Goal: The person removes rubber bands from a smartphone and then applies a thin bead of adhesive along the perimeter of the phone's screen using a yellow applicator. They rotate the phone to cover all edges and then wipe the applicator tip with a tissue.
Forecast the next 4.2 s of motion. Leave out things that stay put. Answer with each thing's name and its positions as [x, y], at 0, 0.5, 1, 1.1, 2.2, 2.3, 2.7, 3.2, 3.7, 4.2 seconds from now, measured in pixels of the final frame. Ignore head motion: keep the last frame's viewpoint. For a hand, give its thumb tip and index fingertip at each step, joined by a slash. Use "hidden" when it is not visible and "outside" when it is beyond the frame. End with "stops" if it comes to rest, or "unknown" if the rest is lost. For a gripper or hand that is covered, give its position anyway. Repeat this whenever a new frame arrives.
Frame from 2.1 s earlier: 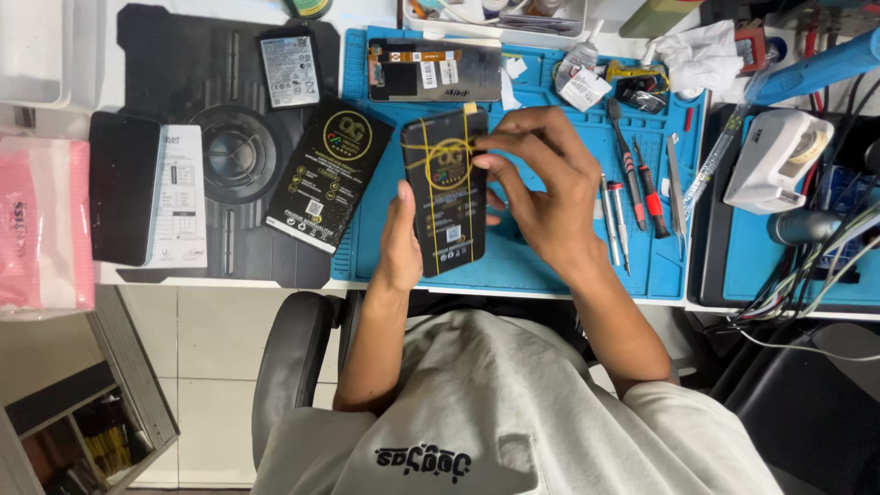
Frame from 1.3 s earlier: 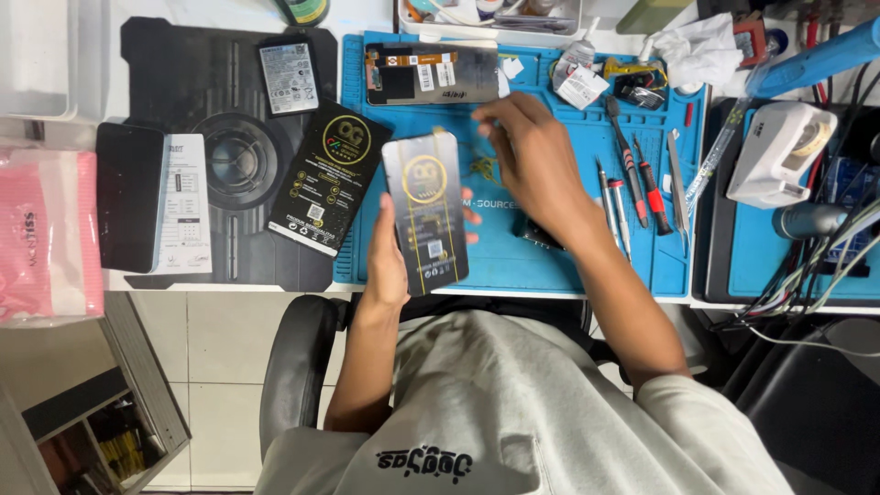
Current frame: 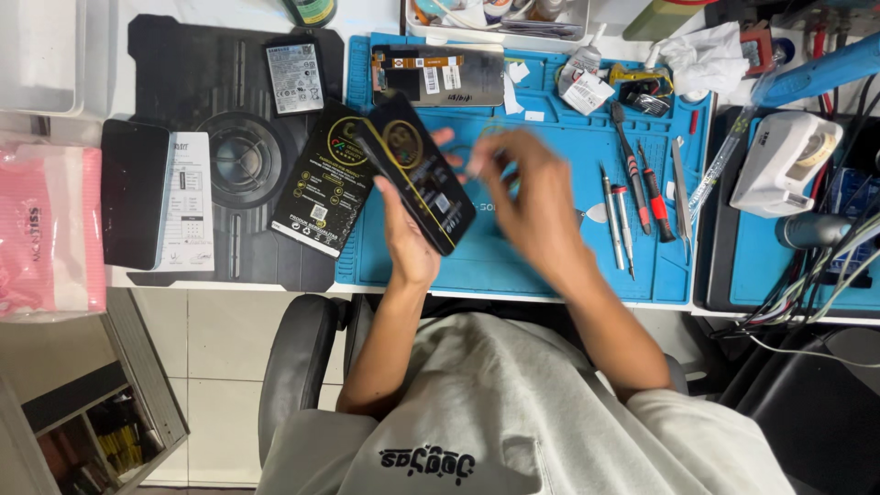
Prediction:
black smartphone: [417, 175] [387, 152] [449, 183] [455, 208] [528, 270] [524, 270] [529, 283] [532, 264] [517, 261] [501, 242]
yellow rubber band: [408, 186] [373, 170] [428, 166] [465, 139] [453, 176] stops
small square cooling fan: [556, 225] [556, 225] [556, 225] [576, 211] [698, 125] [697, 126] [707, 116] stops
clear printed protective film: [417, 175] [384, 155] [447, 184] [453, 209] [514, 256] [510, 254] [510, 259] [507, 247] [503, 250] [500, 239]
left hand: [370, 178]/[421, 126] [345, 188]/[382, 115] [394, 210]/[466, 162] [386, 215]/[472, 171] [526, 291]/[496, 216] [515, 292]/[491, 212] [500, 301]/[476, 215] [487, 285]/[458, 205] [476, 278]/[449, 189] [473, 276]/[382, 171]
right hand: [483, 162]/[481, 153] [448, 221]/[448, 207] [472, 167]/[471, 166] [509, 137]/[508, 135] [686, 160]/[714, 100] [683, 160]/[705, 102] [656, 289]/[686, 230] [617, 360]/[630, 323] [498, 274]/[493, 256] [450, 224]/[440, 207]

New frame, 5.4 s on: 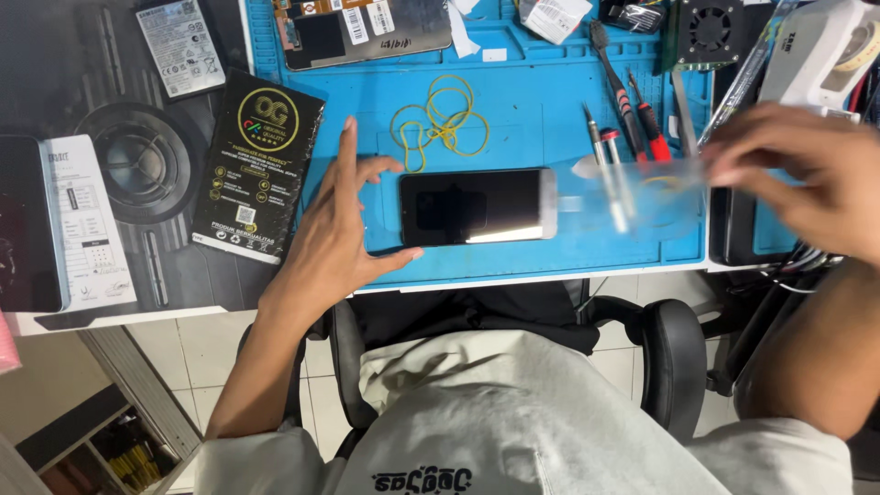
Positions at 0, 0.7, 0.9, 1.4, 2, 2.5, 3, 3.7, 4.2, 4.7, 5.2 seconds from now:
black smartphone: [476, 208] [505, 234] [524, 240] [472, 224] stops
clear printed protective film: [633, 197] [676, 143] [658, 140] stops
yellow adhesive tube: [600, 4] [600, 4] [600, 4] outside [616, 115] [507, 175] [483, 179] [499, 192] [506, 160] [507, 174] [526, 242]
small white tube cap: hidden hidden hidden outside [545, 136] [449, 219] [445, 221] [448, 195] [459, 157] [468, 172] [479, 229]
left hand: [417, 253]/[341, 122] [469, 298]/[396, 164] [523, 315]/[473, 185] [428, 275]/[381, 165] [440, 265]/[396, 173] [495, 218]/[466, 170] [482, 214]/[456, 175] [454, 206]/[444, 174] [452, 139]/[450, 163] [465, 165]/[460, 163] [493, 206]/[449, 249]
right hand: [718, 174]/[713, 165] [697, 213]/[711, 208] [669, 245]/[691, 197] [629, 30]/outside [629, 114]/[636, 81] [519, 170]/[534, 110] [478, 185]/[514, 178] [487, 211]/[492, 178] [488, 177]/[498, 140] [490, 193]/[491, 148] [540, 257]/[539, 218]

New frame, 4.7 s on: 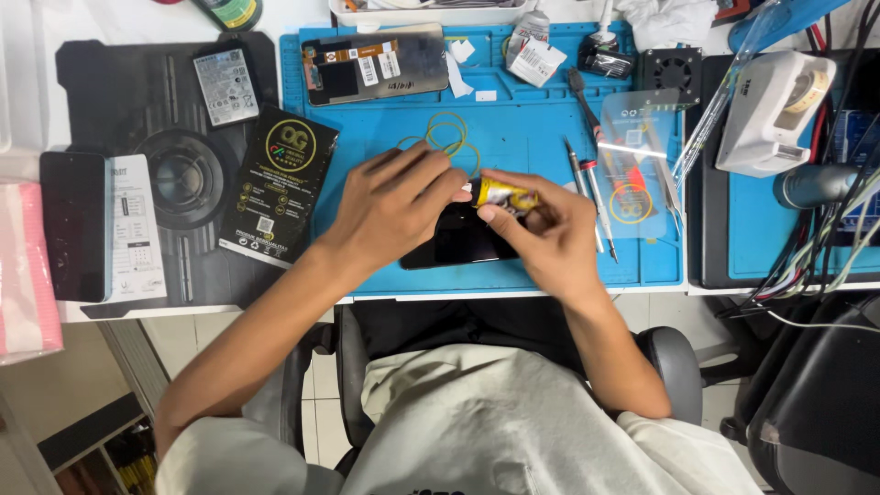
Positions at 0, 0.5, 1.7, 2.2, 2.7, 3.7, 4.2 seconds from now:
black smartphone: [465, 237] [465, 237] [465, 237] [465, 237] [484, 243] [362, 121] [350, 149]
yellow adhesive tube: [506, 195] [532, 257] [708, 167] [677, 168] [606, 200] [568, 277] [577, 301]
small white tube cap: [463, 190] [475, 243] [445, 46] hidden hidden hidden hidden
left hand: [461, 184]/[457, 182] [487, 222]/[447, 262] [459, 49]/[446, 46] [472, 231]/[460, 178] [470, 263]/[459, 208] [481, 226]/[376, 135] [465, 254]/[344, 165]
right hand: [485, 210]/[486, 169] [528, 269]/[525, 231] [675, 186]/[683, 150] [668, 187]/[648, 164] [581, 209]/[583, 187] [572, 277]/[614, 255] [584, 285]/[631, 275]

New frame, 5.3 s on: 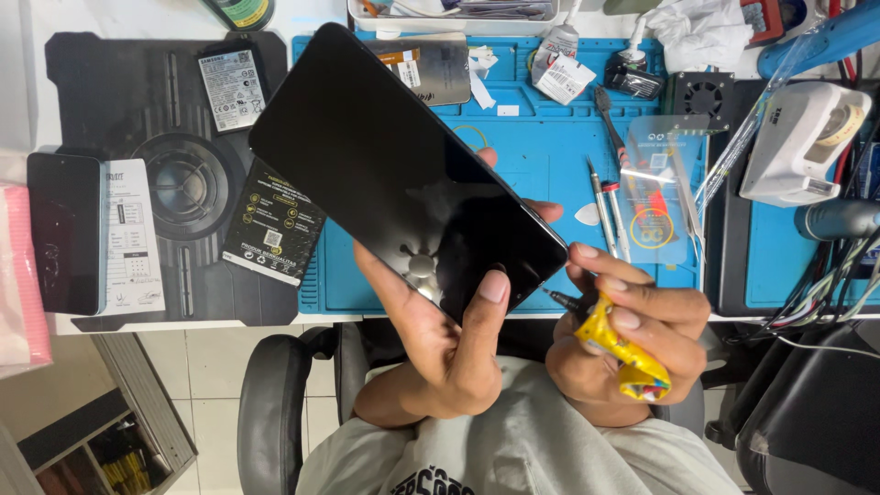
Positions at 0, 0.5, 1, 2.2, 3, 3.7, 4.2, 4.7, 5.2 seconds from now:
black smartphone: [408, 175] [416, 174] [415, 176] [422, 172] [428, 173] [491, 155] [488, 151] [495, 156] [505, 165]
yellow adhesive tube: [620, 344] [633, 343] [632, 340] [635, 334] [640, 334] [635, 307] [613, 324] [623, 319] [626, 322]
left hand: [498, 273]/[382, 186] [499, 279]/[392, 190] [499, 278]/[388, 188] [499, 274]/[391, 180] [497, 275]/[408, 187] [466, 234]/[459, 134] [466, 227]/[449, 128] [474, 235]/[463, 135] [478, 243]/[471, 144]
right hand: [596, 332]/[637, 303] [614, 333]/[652, 302] [623, 340]/[658, 307] [618, 311]/[655, 305] [621, 321]/[658, 307] [599, 305]/[617, 269] [576, 305]/[597, 289] [593, 325]/[607, 292] [588, 326]/[611, 293]

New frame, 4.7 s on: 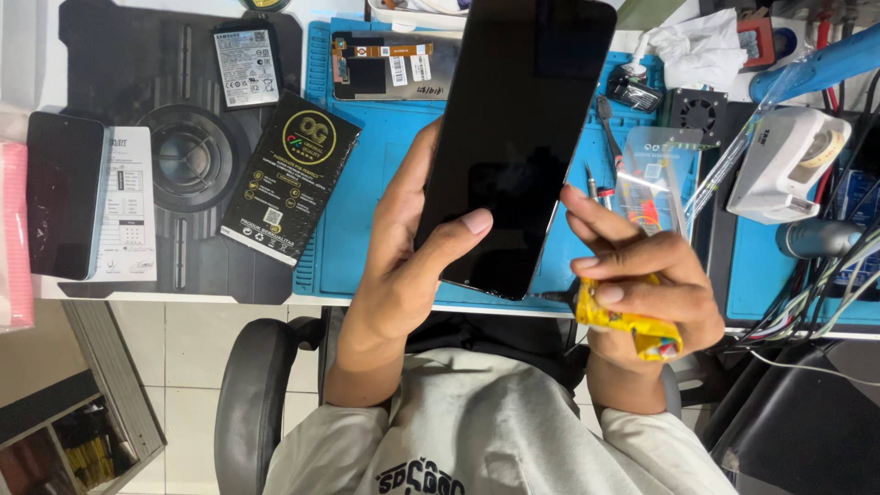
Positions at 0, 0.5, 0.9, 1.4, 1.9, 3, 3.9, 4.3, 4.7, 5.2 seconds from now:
black smartphone: [514, 140] [524, 150] [530, 153] [544, 157] [545, 160] [536, 159] [520, 155] [518, 157] [520, 160] [523, 165]
yellow adhesive tube: [623, 312] [626, 314] [620, 320] [618, 329] [618, 327] [691, 296] [623, 277] [589, 311] [575, 317] [579, 314]
left hand: [484, 222]/[478, 124] [487, 230]/[485, 133] [486, 230]/[491, 137] [494, 228]/[499, 138] [492, 231]/[501, 138] [483, 222]/[494, 133] [472, 213]/[486, 130] stops
right hand: [594, 316]/[608, 287] [590, 317]/[613, 287] [582, 320]/[610, 298] [582, 318]/[601, 295] [593, 330]/[606, 297] [658, 291]/[676, 260] [595, 286]/[622, 228] [571, 322]/[584, 279] [550, 312]/[573, 277] [560, 315]/[580, 273]

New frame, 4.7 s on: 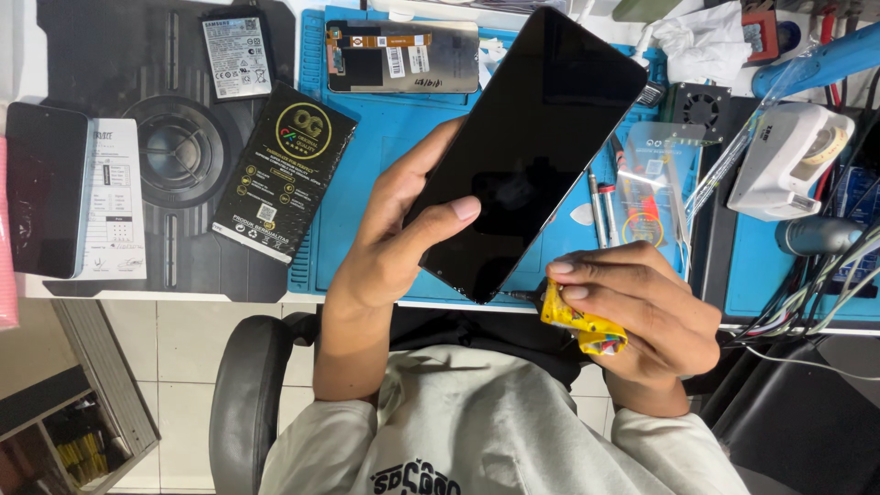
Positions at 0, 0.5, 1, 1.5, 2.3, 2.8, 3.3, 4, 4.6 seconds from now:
black smartphone: [524, 155] [528, 160] [531, 163] [530, 167] [530, 176] [532, 179] [534, 186] [534, 193] [538, 195]
yellow adhesive tube: [577, 315] [582, 311] [581, 315] [581, 316] [584, 316] [592, 314] [604, 316] [604, 317] [611, 319]
left hand: [470, 211]/[492, 130] [471, 213]/[490, 126] [475, 216]/[491, 131] [474, 219]/[496, 133] [475, 225]/[499, 148] [473, 228]/[495, 146] [473, 234]/[496, 145] [471, 242]/[497, 154] [467, 244]/[489, 156]
right hand: [552, 309]/[576, 275] [563, 313]/[584, 270] [569, 326]/[586, 277] [575, 323]/[589, 279] [581, 325]/[591, 280] [583, 320]/[597, 278] [587, 300]/[611, 267] [600, 315]/[614, 280] [597, 314]/[615, 277]

